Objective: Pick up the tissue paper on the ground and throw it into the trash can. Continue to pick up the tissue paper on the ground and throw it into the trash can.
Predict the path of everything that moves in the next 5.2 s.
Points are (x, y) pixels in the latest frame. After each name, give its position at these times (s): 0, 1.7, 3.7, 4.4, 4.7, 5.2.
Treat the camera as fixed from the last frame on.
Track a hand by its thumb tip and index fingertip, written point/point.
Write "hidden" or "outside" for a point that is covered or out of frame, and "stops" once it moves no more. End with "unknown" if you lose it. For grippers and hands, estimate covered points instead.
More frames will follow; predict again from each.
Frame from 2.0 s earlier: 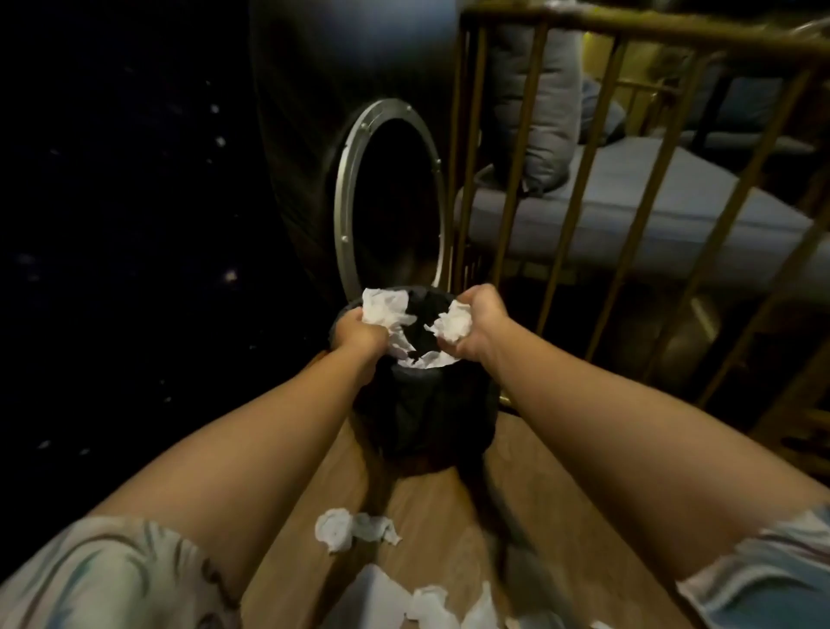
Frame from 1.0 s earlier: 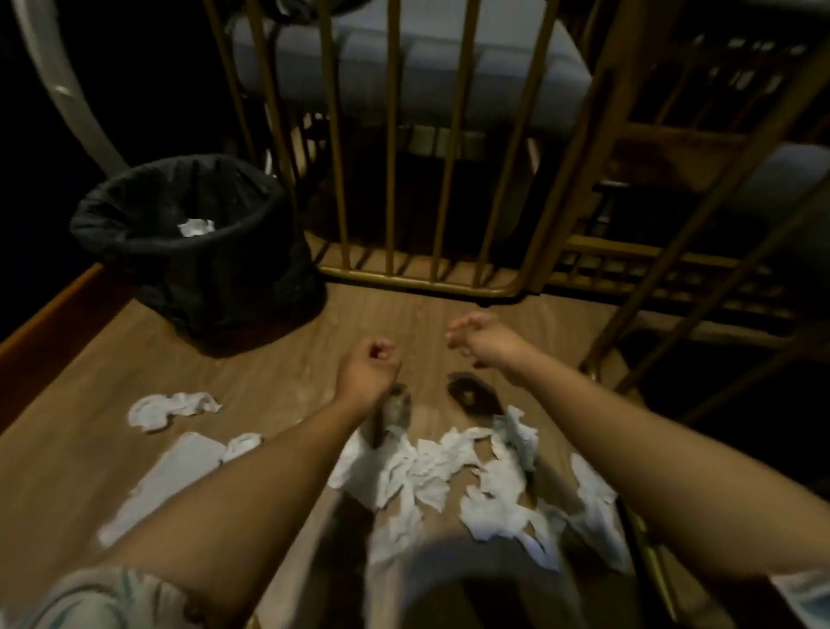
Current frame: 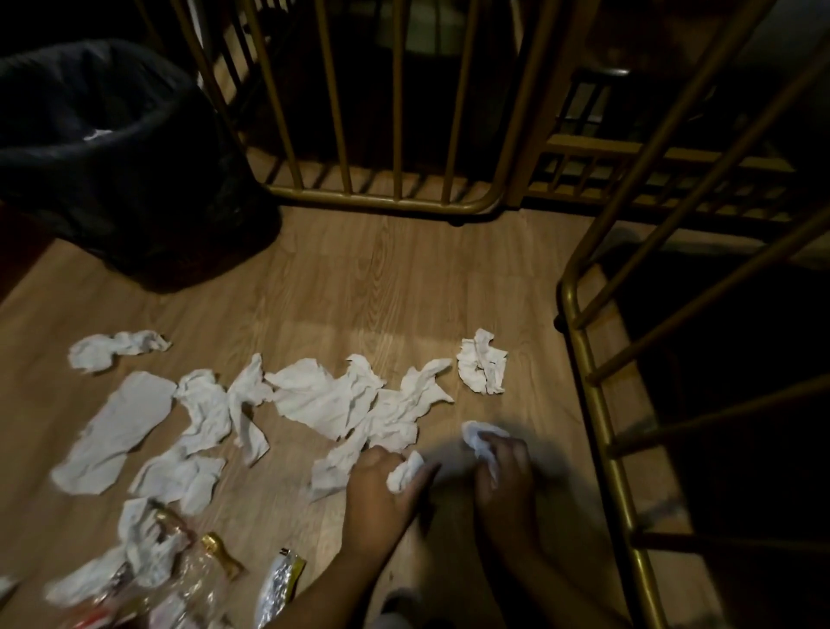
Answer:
crumpled white tissue: (405, 472) (404, 473) outside hidden hidden hidden
crumpled white tissue: (482, 441) (421, 422) outside hidden hidden hidden
bunch of white tissues: (202, 409) (202, 409) (202, 409) (202, 409) (217, 416) (243, 429)
large crumpled white tissue: (324, 393) (324, 393) (324, 393) (324, 393) (324, 393) (299, 411)
left hand: (433, 459)/(419, 477) (408, 472)/(399, 444) outside (158, 244)/(156, 233) (261, 407)/(253, 365) (238, 448)/(245, 429)
right hand: (479, 463)/(475, 439) (419, 426)/(428, 410) outside/(60, 43) (213, 214)/(220, 226) (252, 371)/(307, 331) (314, 418)/(304, 412)

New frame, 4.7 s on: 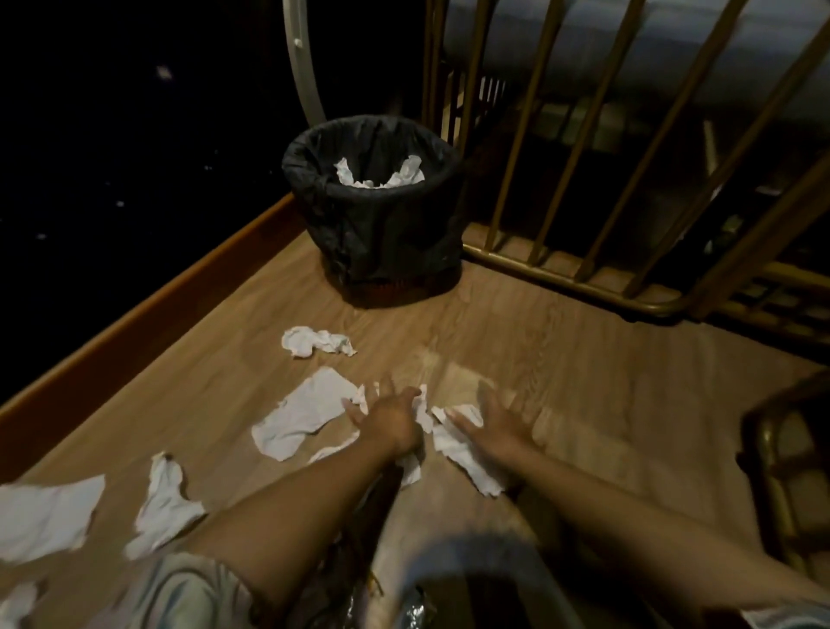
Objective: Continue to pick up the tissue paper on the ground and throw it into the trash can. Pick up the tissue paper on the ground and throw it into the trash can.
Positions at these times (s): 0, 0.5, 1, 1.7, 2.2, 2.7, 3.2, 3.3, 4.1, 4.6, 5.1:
bunch of white tissues: (384, 427) (405, 452) (362, 393) (377, 464) (283, 391) (279, 513) (249, 410) (248, 384) (328, 152) hidden hidden
large crumpled white tissue: (467, 447) (451, 453) (449, 408) (472, 452) (391, 461) (327, 544) (343, 433) (341, 407) (374, 149) hidden hidden
left hand: (424, 437)/(422, 395) (400, 468)/(408, 453) (373, 394)/(371, 390) (379, 471)/(374, 458) (294, 354)/(285, 371) (266, 543)/(281, 510) (249, 418)/(252, 402) (261, 390)/(262, 392) (301, 105)/(325, 133) (316, 172)/(309, 145) (257, 368)/(264, 355)
right hand: (440, 403)/(477, 380) (466, 465)/(457, 456) (442, 402)/(444, 416) (457, 465)/(472, 447) (378, 465)/(369, 444) (327, 569)/(309, 518) (331, 437)/(325, 424) (322, 408)/(319, 393) (384, 136)/(361, 134) (404, 150)/(405, 149) (278, 379)/(314, 359)

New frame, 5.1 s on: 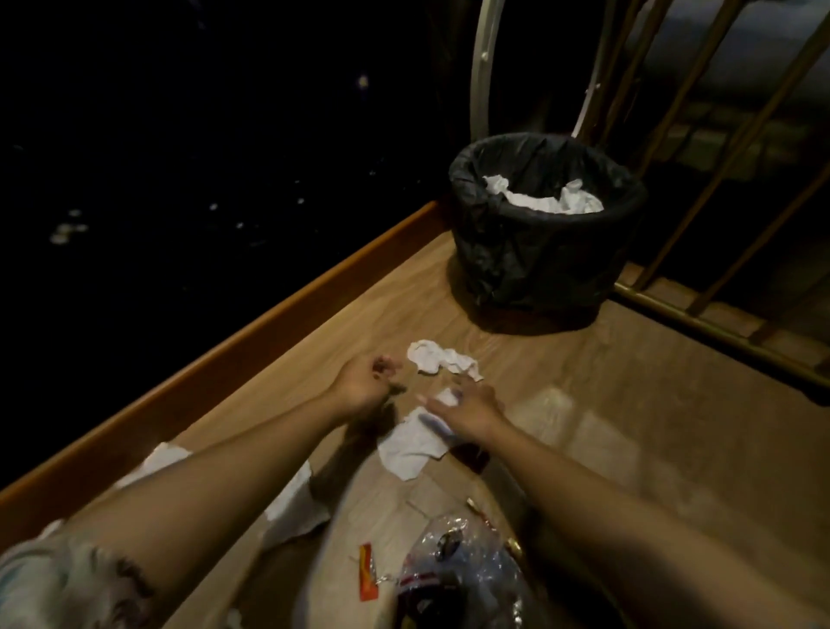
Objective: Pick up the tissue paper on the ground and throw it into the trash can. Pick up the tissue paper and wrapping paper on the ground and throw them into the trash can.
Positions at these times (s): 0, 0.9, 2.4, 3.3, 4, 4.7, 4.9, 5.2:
flat oblong white tissue: (418, 438) (421, 351) (214, 621) (391, 339) (602, 149) hidden hidden hidden
small twisted white tissue: (441, 359) (466, 365) outside (371, 323) (605, 138) hidden hidden hidden
square white tissue: (156, 462) (173, 477) (60, 620) (267, 308) (525, 159) hidden hidden hidden
left hand: (397, 381)/(404, 368) (219, 474)/(230, 441) (102, 625)/(48, 574) (320, 297)/(289, 282) (531, 94)/(509, 130) (521, 222)/(516, 205) (470, 284)/(467, 272) (348, 401)/(353, 404)
right hand: (417, 397)/(444, 379) (417, 367)/(429, 336) outside/(211, 607) (371, 323)/(378, 312) (647, 84)/(600, 114) (604, 220)/(584, 208) (520, 260)/(500, 262) (395, 341)/(386, 349)

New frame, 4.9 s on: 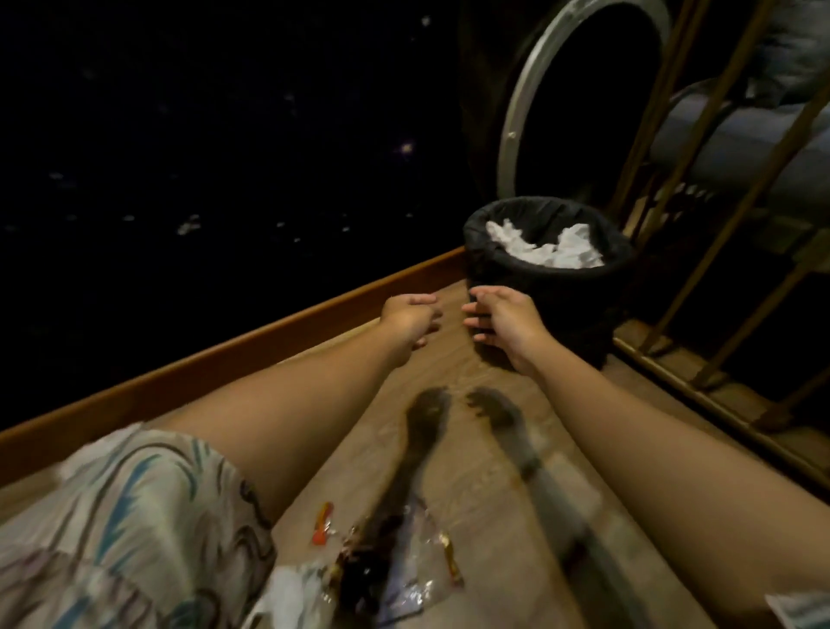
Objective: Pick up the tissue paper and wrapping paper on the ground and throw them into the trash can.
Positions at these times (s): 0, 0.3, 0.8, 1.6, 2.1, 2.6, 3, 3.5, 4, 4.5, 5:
bunch of white tissues: hidden outside outside (168, 628) (206, 575) outside (300, 618) outside outside (340, 444) (484, 277)
bunch of white tissues: outside outside outside (328, 528) (382, 491) (431, 511) (449, 532) outside (435, 596) (492, 367) (580, 244)
silver and gold foil wrapper: hidden outside outside outside outside outside outside outside (423, 587) (434, 478) (539, 297)
left hand: (437, 305)/(439, 297) (318, 368)/(325, 373) (242, 607)/(238, 571) outside/(170, 600) (216, 558)/(216, 536) outside (310, 609)/(320, 565) outside outside (368, 440)/(359, 431) (481, 273)/(454, 245)
right hand: (481, 294)/(466, 293) (367, 336)/(360, 341) (261, 599)/(270, 560) (275, 556)/(265, 554) (311, 499)/(292, 502) (356, 494)/(349, 514) (396, 529)/(373, 495) outside outside (435, 420)/(436, 379) (574, 252)/(579, 232)

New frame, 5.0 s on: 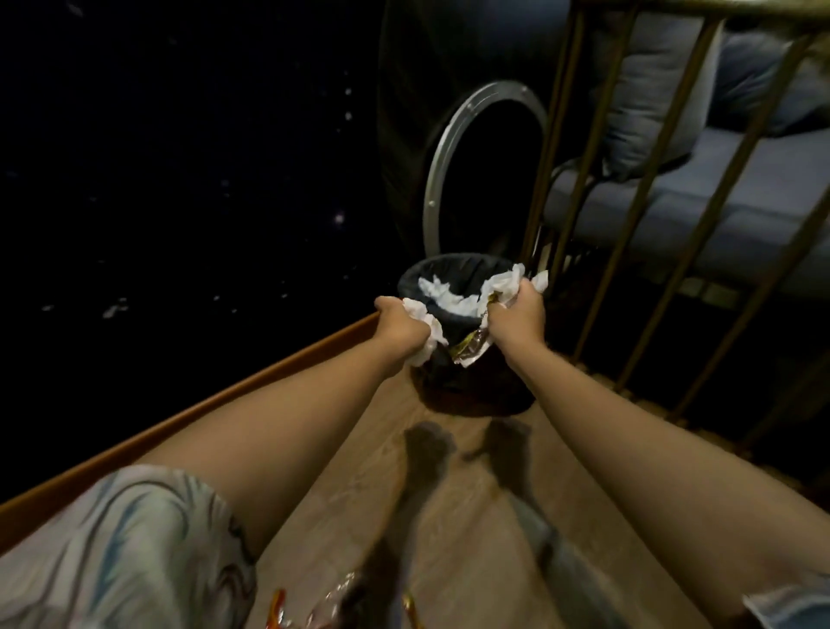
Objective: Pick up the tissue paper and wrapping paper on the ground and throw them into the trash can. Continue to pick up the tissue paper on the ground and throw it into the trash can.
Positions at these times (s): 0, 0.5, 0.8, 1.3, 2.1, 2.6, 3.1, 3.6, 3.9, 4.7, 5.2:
bunch of white tissues: (423, 329) (461, 281) hidden hidden hidden hidden hidden hidden hidden hidden hidden
bunch of white tissues: (506, 288) (514, 251) hidden hidden hidden hidden hidden hidden hidden hidden hidden
twisted white tissue: outside outside outside outside outside outside outside outside outside outside (27, 577)
left hand: (419, 327)/(393, 303) (451, 284)/(439, 266) (438, 304)/(432, 286) (357, 362)/(356, 342) outside outside outside outside outside outside outside
right hand: (495, 302)/(497, 285) (494, 247)/(504, 249) (477, 301)/(482, 267) (409, 344)/(410, 319) outside outside outside outside outside outside outside

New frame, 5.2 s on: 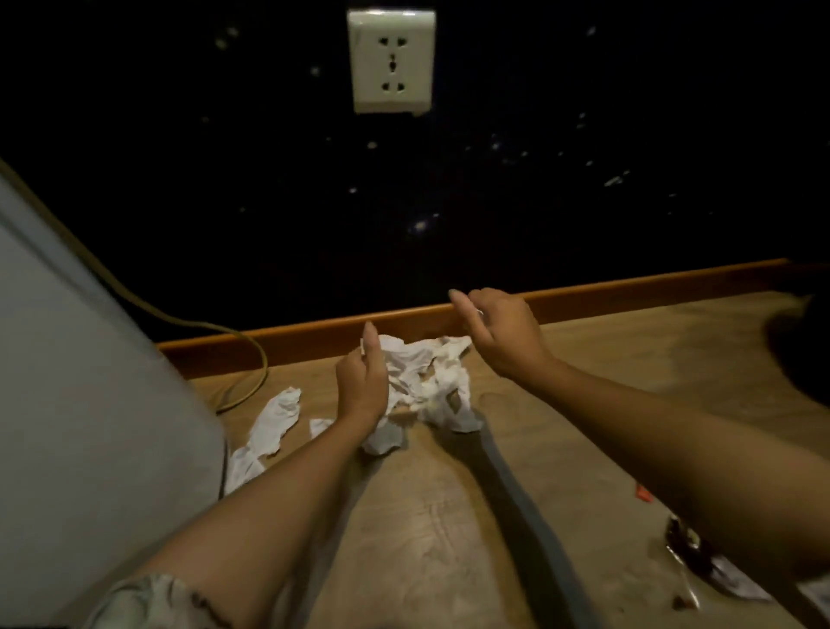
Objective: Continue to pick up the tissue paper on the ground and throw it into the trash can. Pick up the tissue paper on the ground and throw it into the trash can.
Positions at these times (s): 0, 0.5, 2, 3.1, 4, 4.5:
bunch of white tissues: (399, 370) (542, 294) hidden hidden hidden hidden
twisted white tissue: (535, 364) (672, 284) hidden hidden hidden hidden
crumpled white tissue: (274, 420) (274, 420) (274, 420) (274, 420) (301, 411) (380, 421)
long crumpled white tissue: (449, 396) (449, 396) (449, 396) (449, 396) (428, 394) (443, 443)
left hand: (376, 328)/(386, 367) (610, 267)/(579, 252) outside (290, 464)/(264, 446) (344, 420)/(325, 399) (388, 413)/(390, 409)
right hand: (456, 293)/(468, 320) (687, 260)/(686, 258) outside (371, 442)/(367, 390) (428, 412)/(418, 387) (460, 457)/(463, 439)

